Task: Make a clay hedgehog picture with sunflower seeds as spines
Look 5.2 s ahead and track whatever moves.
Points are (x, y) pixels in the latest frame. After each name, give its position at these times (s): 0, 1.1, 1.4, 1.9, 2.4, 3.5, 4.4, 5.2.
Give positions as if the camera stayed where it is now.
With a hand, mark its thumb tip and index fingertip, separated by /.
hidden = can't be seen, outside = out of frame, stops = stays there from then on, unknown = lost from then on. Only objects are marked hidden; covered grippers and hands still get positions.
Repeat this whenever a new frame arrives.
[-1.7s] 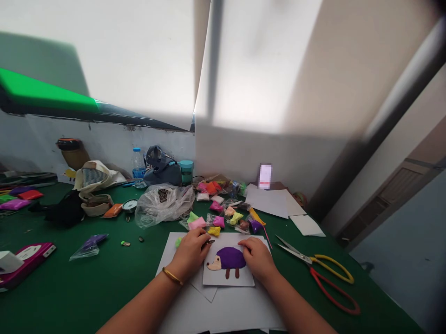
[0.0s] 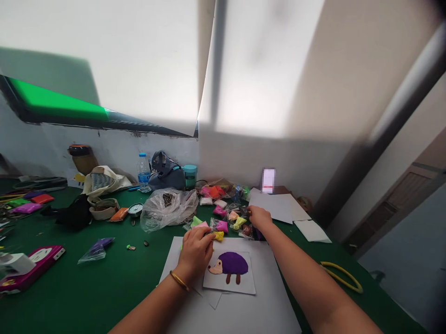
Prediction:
packet of dark clay: (247, 212) (231, 242) (231, 247) (230, 251) (231, 250) (242, 237) stops
thin strip of dark clay: hidden hidden hidden hidden hidden (226, 258) (228, 263) (226, 272)
left hand: (211, 242)/(216, 237) (227, 244)/(227, 235) (228, 253)/(229, 244) (225, 254)/(231, 249) (223, 246)/(225, 253) (228, 258)/(225, 265) (230, 261)/(225, 267) (217, 298)/(221, 298)
right hand: (253, 216)/(247, 209) (233, 249)/(227, 238) (233, 254)/(227, 246) (231, 256)/(225, 250) (233, 254)/(227, 247) (232, 261)/(225, 255) (230, 263)/(229, 267) (240, 251)/(240, 257)

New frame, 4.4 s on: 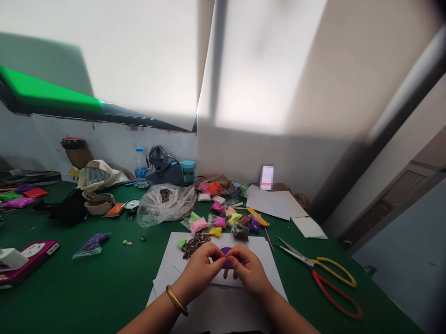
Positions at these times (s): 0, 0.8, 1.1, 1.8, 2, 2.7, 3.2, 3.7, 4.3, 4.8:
white card with purple clay hedgehog: (225, 263) (224, 259) (219, 254) stops
thin strip of dark clay: (226, 259) (223, 267) (223, 270) (214, 271) (209, 269) (209, 270) stops
left hand: (228, 257)/(223, 263) (214, 292)/(219, 293) (213, 290)/(217, 291) (206, 287)/(208, 294) (203, 281)/(205, 291) (201, 281)/(209, 278) (200, 282)/(207, 277) (201, 283)/(207, 277) (201, 283)/(207, 280) (201, 281)/(206, 281)
right hand: (227, 258)/(226, 262) (238, 247)/(238, 253) (227, 268)/(223, 271) (217, 267)/(213, 266) (212, 264)/(210, 265) (218, 275)/(214, 270) (216, 283)/(211, 275) (216, 281)/(210, 275) (218, 279)/(210, 269) (215, 282)/(209, 270)

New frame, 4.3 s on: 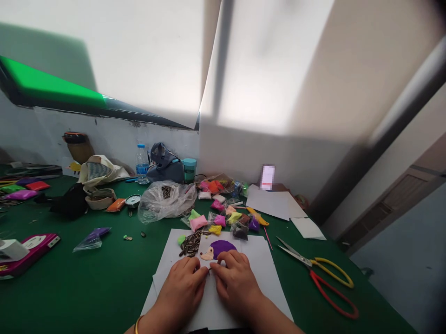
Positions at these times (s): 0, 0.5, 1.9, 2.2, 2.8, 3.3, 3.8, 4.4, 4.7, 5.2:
right hand: (217, 275)/(209, 266) (214, 279)/(208, 266) (218, 277)/(213, 275) (221, 274)/(215, 272) (224, 275)/(218, 274) (221, 276)/(212, 272) (232, 275)/(220, 271) (232, 276)/(219, 274) (228, 280)/(214, 275) (234, 276)/(218, 270)

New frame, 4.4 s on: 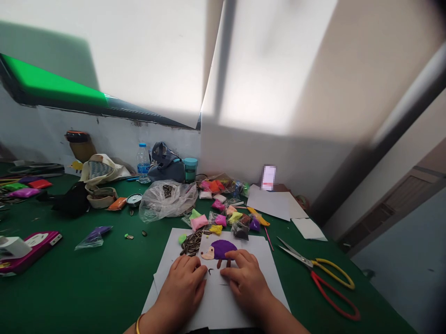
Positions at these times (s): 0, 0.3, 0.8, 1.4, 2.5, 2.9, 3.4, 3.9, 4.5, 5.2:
right hand: (233, 276)/(220, 274) (228, 280)/(214, 274) (235, 276)/(219, 270) (233, 277)/(217, 268) (225, 279)/(215, 269) (228, 280)/(214, 266) (221, 286)/(209, 270) (224, 284)/(212, 273) (223, 285)/(212, 275) (226, 282)/(215, 278)

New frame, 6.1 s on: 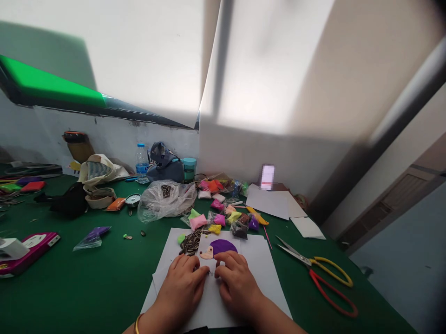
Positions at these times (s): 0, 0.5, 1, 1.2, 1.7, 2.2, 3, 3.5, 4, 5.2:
right hand: (226, 284)/(215, 279) (223, 283)/(213, 282) (228, 278)/(216, 273) (229, 284)/(214, 278) (232, 277)/(218, 271) (236, 278)/(222, 276) (231, 275)/(223, 272) (225, 272)/(221, 275) (231, 270)/(225, 272) (225, 265)/(220, 268)

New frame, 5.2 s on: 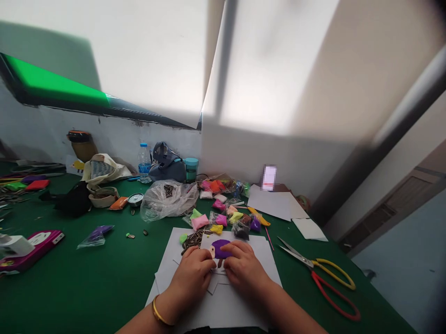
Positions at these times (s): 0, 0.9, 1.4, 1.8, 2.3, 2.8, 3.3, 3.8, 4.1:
left hand: (206, 269)/(216, 271) (205, 268)/(212, 271) (208, 268)/(212, 277) (213, 270)/(217, 277) (213, 270)/(218, 277) (204, 264)/(215, 265) (201, 265)/(211, 263) (209, 267)/(211, 273) (207, 260)/(209, 264)
right hand: (227, 265)/(222, 268) (217, 262)/(218, 264) (217, 262)/(219, 265) (222, 261)/(220, 263) (231, 276)/(219, 267) (229, 276)/(217, 268) (228, 277)/(217, 265) (238, 259)/(229, 252) (238, 260)/(229, 252)

